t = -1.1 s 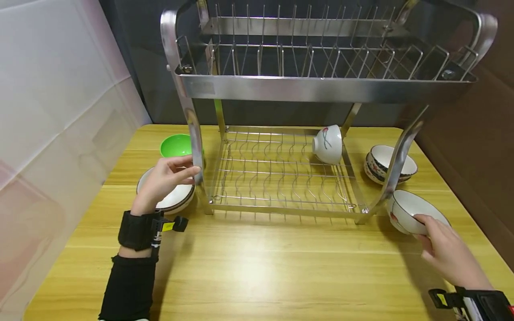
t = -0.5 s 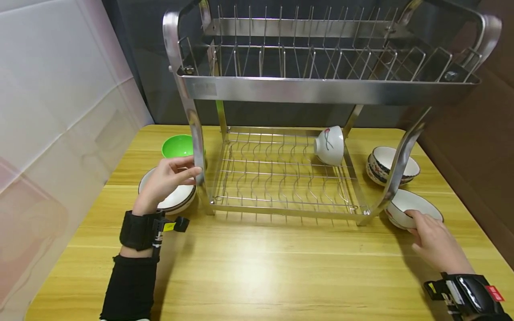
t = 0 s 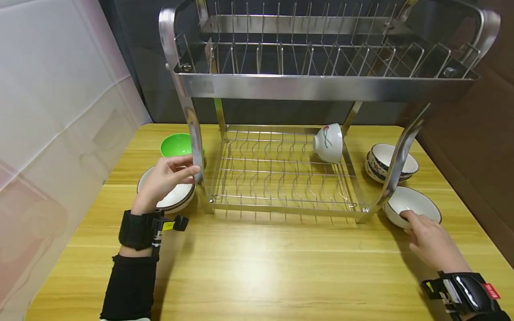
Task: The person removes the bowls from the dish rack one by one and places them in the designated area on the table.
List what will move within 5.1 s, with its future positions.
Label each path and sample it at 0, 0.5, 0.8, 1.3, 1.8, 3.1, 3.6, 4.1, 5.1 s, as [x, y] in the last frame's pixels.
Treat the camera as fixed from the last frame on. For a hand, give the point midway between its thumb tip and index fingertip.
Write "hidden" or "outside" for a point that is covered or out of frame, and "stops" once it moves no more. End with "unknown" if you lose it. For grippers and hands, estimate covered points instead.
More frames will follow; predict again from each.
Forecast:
white ceramic bowl with dark rim and flower pattern: [328, 144] [328, 144] [328, 144] [328, 144] [328, 144] [327, 141] [328, 142] [330, 140] [314, 152]
right hand: [413, 230] [408, 229] [409, 223] [383, 223] [343, 179] [341, 145] [340, 146] [339, 140] [329, 163]

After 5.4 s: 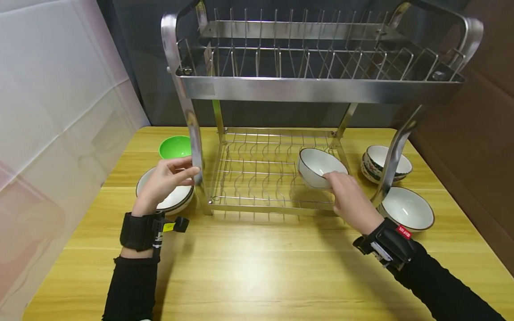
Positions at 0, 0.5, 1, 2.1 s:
white ceramic bowl with dark rim and flower pattern: [322, 169] [350, 201] [434, 213] [413, 206]
right hand: [337, 189] [375, 230] [451, 245] [426, 230]

